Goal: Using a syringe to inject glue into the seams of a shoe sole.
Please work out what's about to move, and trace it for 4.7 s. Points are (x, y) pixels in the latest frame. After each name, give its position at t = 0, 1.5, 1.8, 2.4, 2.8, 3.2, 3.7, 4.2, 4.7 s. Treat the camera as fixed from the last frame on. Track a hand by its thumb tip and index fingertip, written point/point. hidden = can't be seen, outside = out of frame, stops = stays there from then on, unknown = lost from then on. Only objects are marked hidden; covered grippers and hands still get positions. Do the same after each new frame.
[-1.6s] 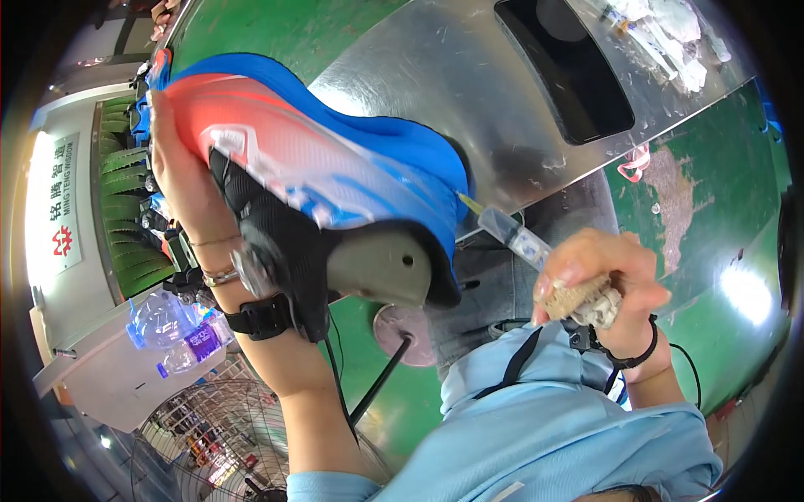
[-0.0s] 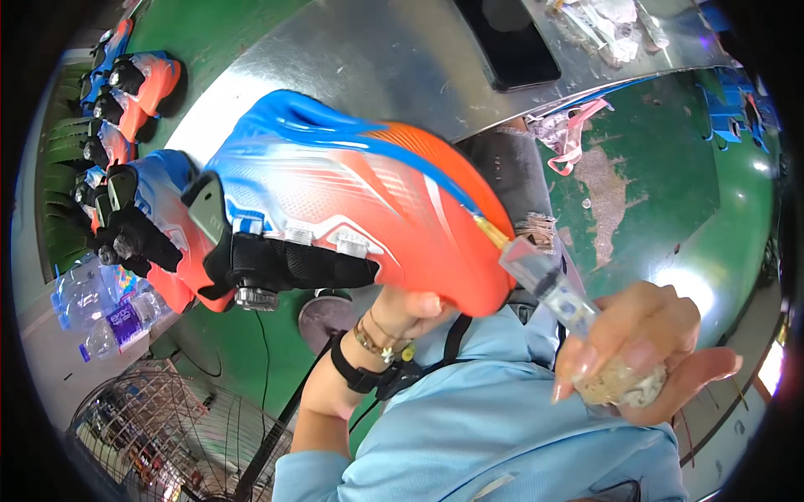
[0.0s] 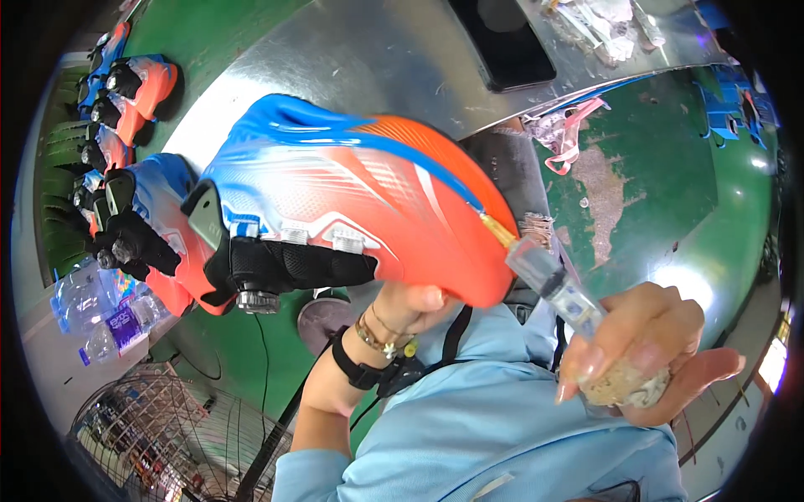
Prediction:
orange and blue sneaker: (352, 205) (365, 95) (279, 26) (173, 40) stops
pair of orange and blue sneakers: (153, 232) (153, 232) (153, 232) (153, 232) (151, 242) (160, 237) (162, 227) (147, 112) hidden
glue syringe with yellow needle: (553, 284) (582, 248) (698, 182) (660, 66) (608, 19) hidden hidden hidden hidden
tan sponge block with white rag: (626, 383) (595, 364) (688, 303) hidden hidden hidden hidden hidden hidden
left hand: (427, 301)/(456, 213) (440, 79)/(486, 84) (293, 4)/(327, 5) (146, 212)/(110, 210) (169, 216)/(138, 225) (161, 206)/(140, 220) (151, 211)/(138, 225) (124, 212)/(96, 210) unknown
right hand: (742, 368)/(633, 378) (656, 433)/(591, 370) (720, 369)/(709, 291) (672, 116)/(660, 96) (622, 39)/(619, 25) (617, 48)/(618, 33) (636, 31)/(631, 15) (648, 13)/outside (761, 241)/(762, 230)

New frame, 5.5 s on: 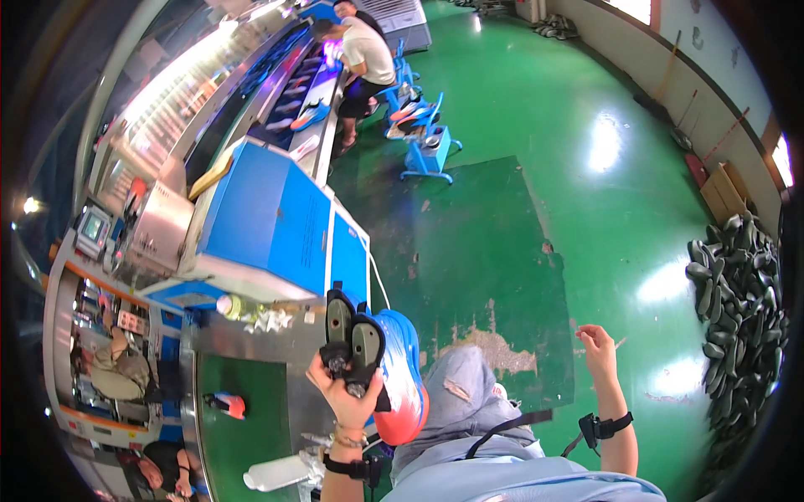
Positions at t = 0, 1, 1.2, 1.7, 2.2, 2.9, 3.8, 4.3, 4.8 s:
pair of orange and blue sneakers: (374, 370) (410, 112) (401, 96) (345, 90) (319, 96) (312, 101) (305, 106) stops
left hand: (375, 376)/(352, 369) (404, 114)/(395, 114) (393, 91)/(384, 98) (340, 84)/(330, 96) (311, 92)/(304, 104) (312, 96)/(302, 100) (369, 112)/(368, 115) (428, 259)/(433, 266) (565, 318)/(567, 327)
right hand: (583, 334)/(581, 329) (603, 223)/(603, 226) (564, 135)/(566, 137) (546, 149)/(543, 150) (494, 105)/(495, 107) (450, 106)/(455, 104) (462, 108)/(464, 111) (474, 106)/(479, 105) (399, 174)/(401, 171)

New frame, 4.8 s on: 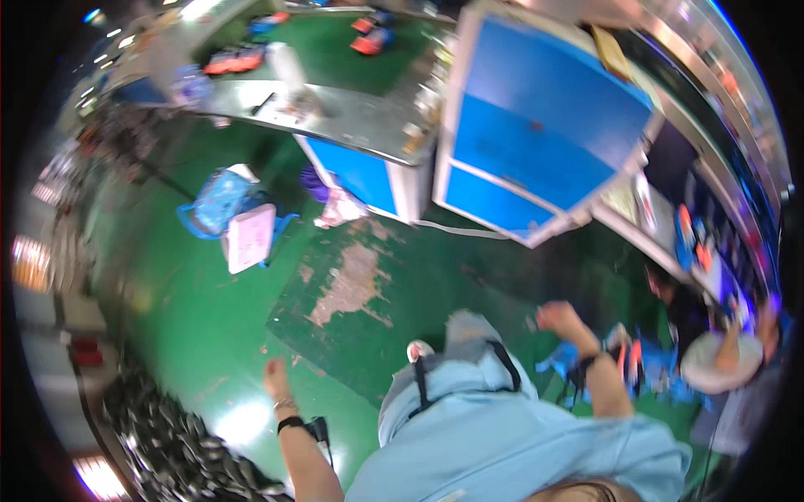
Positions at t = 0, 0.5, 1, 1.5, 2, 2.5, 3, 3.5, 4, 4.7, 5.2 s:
left hand: (283, 360)/(279, 357) (275, 427)/(279, 428) (195, 309)/(199, 311) (175, 194)/(177, 194) (190, 286)/(196, 290) (208, 134)/(211, 135) (236, 51)/(242, 51) (195, 18)/(203, 14) (168, 26)/(175, 18) (158, 29)/(165, 17) (244, 73)/(246, 69)
right hand: (543, 316)/(547, 320) (417, 194)/(421, 202) (329, 178)/(335, 181) (281, 70)/(282, 78) (246, 19)/(243, 23) (281, 62)/(283, 64) (264, 119)/(270, 104) (281, 126)/(286, 112) (291, 127)/(296, 107) stops

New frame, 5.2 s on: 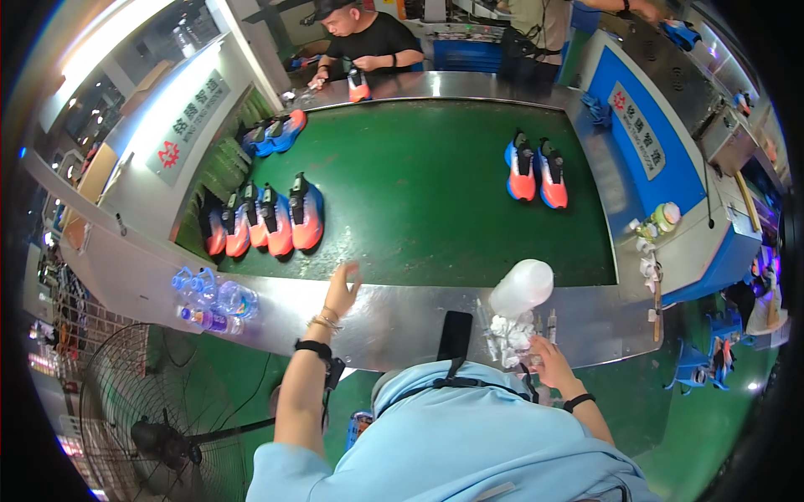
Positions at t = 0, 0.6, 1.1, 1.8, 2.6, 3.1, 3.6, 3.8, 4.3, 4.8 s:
orange and blue sneaker: (520, 169) (520, 169) (520, 169) (520, 169) (505, 191) (352, 378) (373, 334) (404, 367) (386, 381) (386, 357)
glue syringe with yellow needle: hidden hidden hidden (571, 331) (575, 330) (514, 343) (482, 363) (463, 373) (413, 398) (415, 374)
tan sponge block with white rag: hidden hidden hidden (551, 362) (564, 370) (517, 366) (508, 380) (507, 383) (446, 424) (441, 403)
left hand: (362, 284)/(357, 270) (384, 354)/(362, 339) (387, 363)/(368, 339) (458, 243)/(456, 240) (480, 204)/(473, 212) (318, 411)/(319, 404) (338, 291)/(340, 275) (386, 357)/(388, 321) (395, 382)/(400, 348) (380, 375)/(394, 326)
right hand: (538, 369)/(534, 345) (539, 368)/(541, 341) (534, 373)/(541, 344) (546, 368)/(558, 347) (549, 372)/(570, 354) (509, 370)/(518, 357) (513, 389)/(516, 371) (519, 385)/(516, 372) (479, 423)/(449, 426) (472, 408)/(448, 406)

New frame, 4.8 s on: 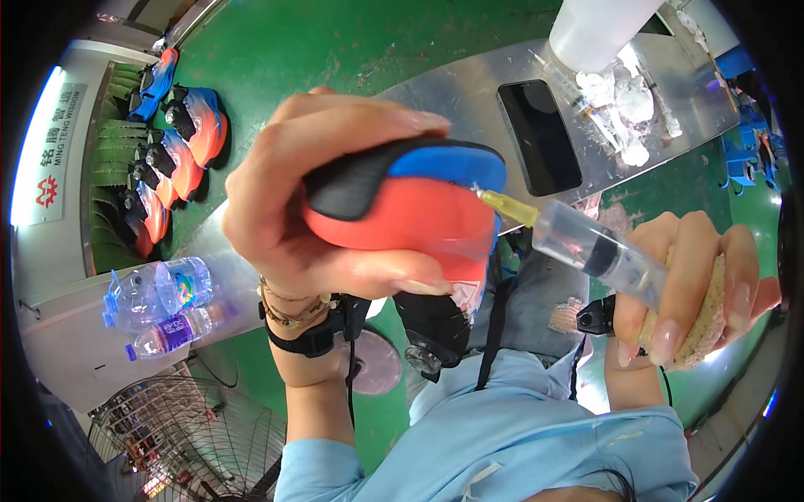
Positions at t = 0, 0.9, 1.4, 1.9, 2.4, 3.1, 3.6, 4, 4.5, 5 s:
orange and blue sneaker: (408, 232) (332, 210) (312, 216) (352, 182) (365, 226) (409, 244) (423, 236) (461, 217) (474, 182) (484, 151)
glue syringe with yellow needle: (593, 251) (504, 240) (512, 237) (516, 215) (502, 201) (501, 258) (560, 306) (604, 286) (599, 255) (589, 254)
tan sponge block with white rag: (693, 314) (567, 278) (564, 272) (553, 252) (528, 236) (549, 289) (610, 357) (639, 352) (612, 332) (596, 333)
left hand: (431, 327)/(378, 104) (212, 136)/(246, 110) (205, 141)/(238, 133) (257, 135)/(282, 130) (314, 303)/(326, 297) (414, 337)/(421, 301) (471, 311)/(489, 261) (512, 251)/(539, 207) (535, 193)/(549, 162) (542, 161)/(557, 164)
right hand: (768, 280)/(723, 314) (623, 248)/(533, 261) (603, 241)/(535, 252) (588, 224)/(527, 229) (557, 209)/(506, 208) (591, 247)/(527, 252) (668, 335)/(591, 312) (705, 347)/(652, 316) (660, 360)/(618, 304) (635, 356)/(590, 312)

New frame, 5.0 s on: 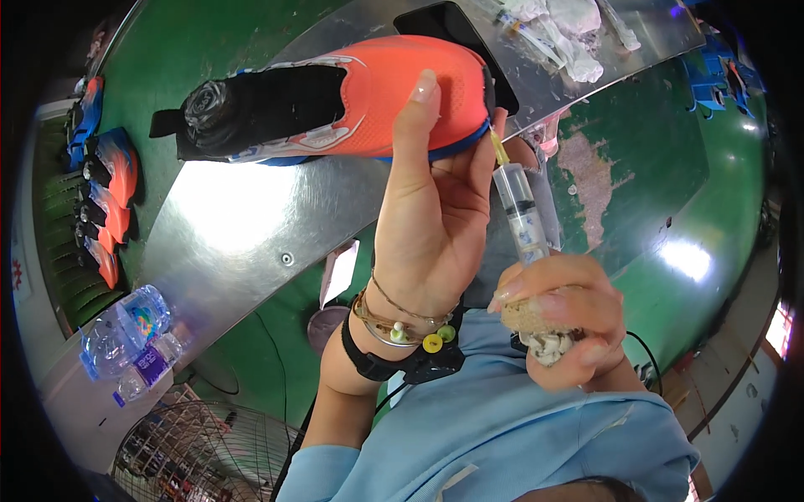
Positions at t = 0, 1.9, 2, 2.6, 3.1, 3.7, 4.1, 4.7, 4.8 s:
orange and blue sneaker: (333, 103) (155, 135) (155, 135) (155, 135) (155, 135) (155, 135) (155, 135) (150, 132) (144, 116)
glue syringe with yellow needle: (520, 211) hidden hidden hidden hidden hidden (678, 132) (672, 116) (664, 78)
tan sponge block with white rag: (543, 326) (601, 92) (588, 92) (539, 84) (604, 115) (642, 141) (657, 152) (662, 143) (655, 118)
left hand: (428, 92)/(461, 92) (579, 267)/(587, 255) (577, 264)/(586, 254) (581, 277)/(580, 208) (552, 273)/(552, 213) (333, 280)/(323, 256) (261, 251)/(245, 233) (190, 162)/(135, 196) (171, 149)/(123, 180)
right hand: (605, 355)/(531, 297) (647, 96)/(621, 63) (619, 96)/(600, 67) (516, 80)/(522, 57) (599, 50)/(611, 41) (638, 105)/(643, 93) (650, 132)/(653, 123) (672, 140)/(668, 122) (671, 114)/(664, 96)

